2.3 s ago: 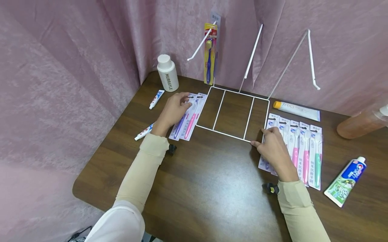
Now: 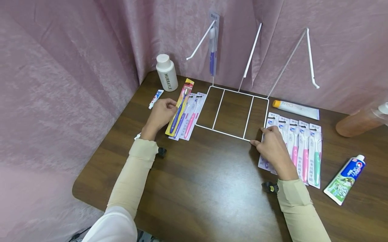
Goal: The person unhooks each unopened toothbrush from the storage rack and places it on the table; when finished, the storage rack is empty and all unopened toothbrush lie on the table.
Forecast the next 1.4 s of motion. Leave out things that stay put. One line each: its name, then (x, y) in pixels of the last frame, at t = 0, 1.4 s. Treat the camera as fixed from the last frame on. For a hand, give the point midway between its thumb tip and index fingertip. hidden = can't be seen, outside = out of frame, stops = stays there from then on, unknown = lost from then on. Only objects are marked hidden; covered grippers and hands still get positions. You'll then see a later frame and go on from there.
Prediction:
left hand: (175, 108) (193, 76)

